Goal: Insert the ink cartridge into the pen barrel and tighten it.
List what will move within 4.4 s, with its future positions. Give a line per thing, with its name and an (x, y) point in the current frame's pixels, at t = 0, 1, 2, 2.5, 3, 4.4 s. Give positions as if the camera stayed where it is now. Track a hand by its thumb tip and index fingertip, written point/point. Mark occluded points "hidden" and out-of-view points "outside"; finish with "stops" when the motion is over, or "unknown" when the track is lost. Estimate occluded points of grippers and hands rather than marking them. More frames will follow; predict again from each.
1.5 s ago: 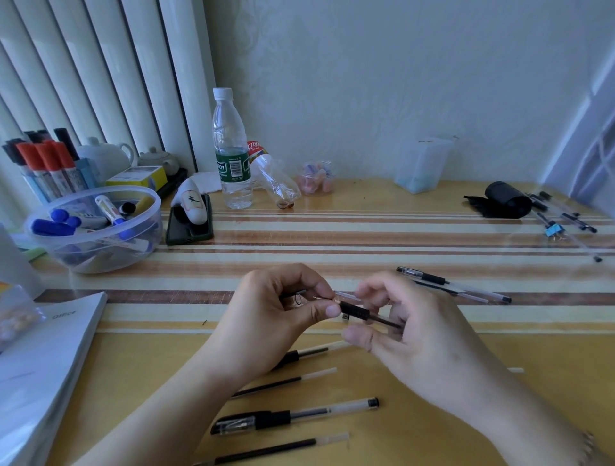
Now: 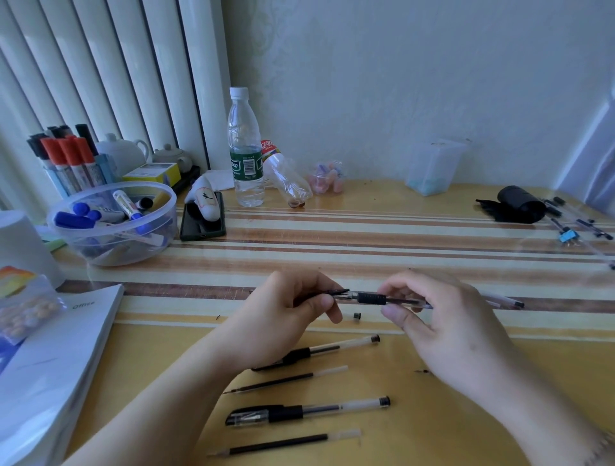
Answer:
clear gel pen with black grip: (394, 301) (467, 343) (528, 362) stops
clear gel pen with black grip: (354, 316) (303, 304) (365, 315) (382, 304) (380, 306) (381, 298)
left hand: (326, 295)/(344, 302) (291, 294)/(300, 281) (353, 313)/(346, 311) (331, 281)/(313, 308) (334, 283)/(331, 307) (293, 288)/(293, 296)
right hand: (382, 308)/(377, 295) (467, 358)/(459, 342) (373, 309)/(376, 333) (369, 316)/(370, 305) (369, 326)/(388, 313) (369, 295)/(358, 288)

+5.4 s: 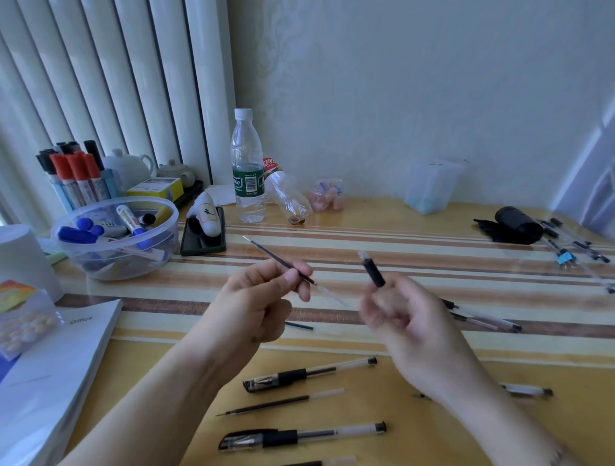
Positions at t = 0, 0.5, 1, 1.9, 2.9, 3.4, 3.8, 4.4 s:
clear gel pen with black grip: (381, 283) (375, 314) (375, 321) (407, 317) (368, 326) (382, 329) stops
thin black ink cartridge: (296, 272) (289, 268) (301, 279) (405, 232) hidden hidden hidden hidden
left hand: (301, 275)/(311, 275) (287, 272)/(294, 266) (300, 278)/(306, 276) (339, 308)/(344, 282) (339, 309)/(345, 306) (350, 320)/(352, 321) (343, 315)/(343, 313) (340, 313)/(338, 310)
right hand: (368, 296)/(360, 303) (359, 311)/(335, 294) (352, 317)/(329, 300) (404, 284)/(377, 285) (353, 325)/(330, 300) (355, 323)/(350, 319) (353, 336)/(355, 322) (352, 340)/(367, 328)

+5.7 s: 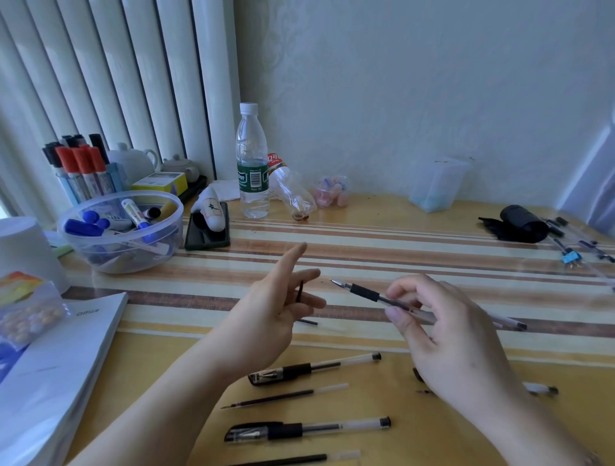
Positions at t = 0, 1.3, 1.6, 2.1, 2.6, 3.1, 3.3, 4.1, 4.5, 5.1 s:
clear gel pen with black grip: (396, 304) (357, 318) (281, 281) (289, 301) (248, 296) stops
clear gel pen with black grip: (502, 321) (502, 321) (502, 321) (468, 306) (459, 282) (369, 327) (367, 328) (395, 317) (390, 316) (400, 317)
left hand: (300, 299)/(312, 238) (324, 318)/(362, 283) (262, 283)/(282, 271) (284, 293)/(291, 289) (306, 283)/(304, 258) (357, 326)/(362, 324) (360, 329)/(366, 324) (344, 301)/(325, 324) (355, 307)/(348, 310) (349, 303)/(327, 339)
right hand: (390, 311)/(386, 299) (358, 334)/(353, 312) (463, 264)/(463, 259) (466, 302)/(463, 297) (465, 286)/(456, 287) (371, 317)/(359, 327) (369, 317)/(358, 329) (372, 325)/(374, 310) (378, 323)/(379, 318) (377, 322)/(399, 318)

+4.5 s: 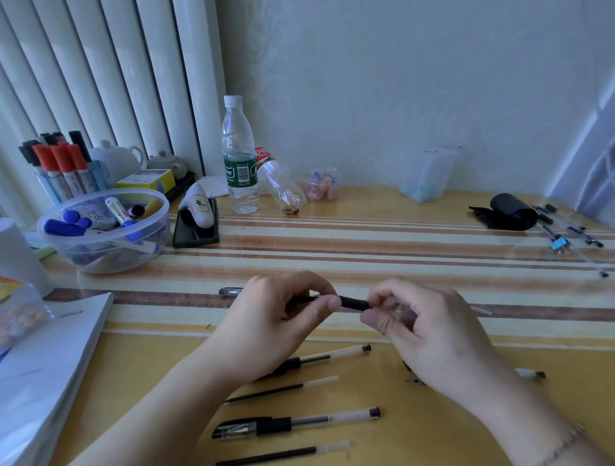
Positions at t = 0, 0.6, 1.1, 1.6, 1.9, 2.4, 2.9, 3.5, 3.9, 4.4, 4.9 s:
clear gel pen with black grip: (375, 307) (385, 307) (462, 267) (429, 300) (499, 276) (476, 291) (422, 297) (413, 304) (422, 269) (426, 277) (378, 321)
thin black ink cartridge: (480, 310) (480, 310) (480, 310) (480, 310) (480, 310) (439, 297) (346, 290) (342, 301) (338, 257) (345, 273) (316, 314)
thin black ink cartridge: hidden hidden (349, 287) (362, 299) (450, 273) (427, 286) stops
left hand: (341, 299)/(336, 302) (334, 296)/(315, 333) (319, 281)/(310, 310) (336, 288)/(328, 316) (322, 283)/(320, 305) (331, 289)/(327, 306) (323, 289)/(338, 282) (327, 299)/(334, 304) (297, 265)/(308, 277) (312, 277)/(315, 292) (362, 324)/(377, 291)
right hand: (364, 315)/(367, 310) (365, 313)/(386, 309) (412, 277)/(416, 263) (401, 300)/(390, 296) (473, 277)/(479, 291) (445, 299)/(457, 306) (384, 306)/(387, 308) (378, 313)/(383, 309) (416, 268)/(393, 258) (416, 276)/(391, 275) (359, 334)/(362, 323)

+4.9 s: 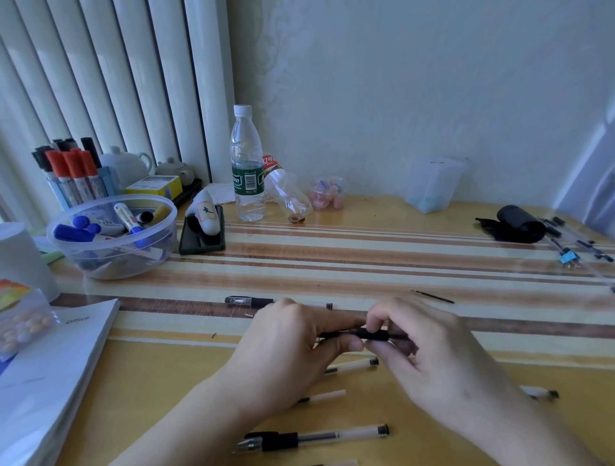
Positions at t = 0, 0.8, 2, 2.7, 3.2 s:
clear gel pen with black grip: (389, 335) (378, 337) (392, 318) (438, 293) (454, 310)
left hand: (371, 338)/(387, 303) (358, 338)/(345, 328) (323, 319)/(345, 313) (335, 306)/(338, 280) (302, 267)/(292, 316)
right hand: (367, 347)/(371, 337) (371, 323)/(384, 345) (376, 318)/(388, 322) (430, 297)/(437, 301) (444, 309)/(454, 311)

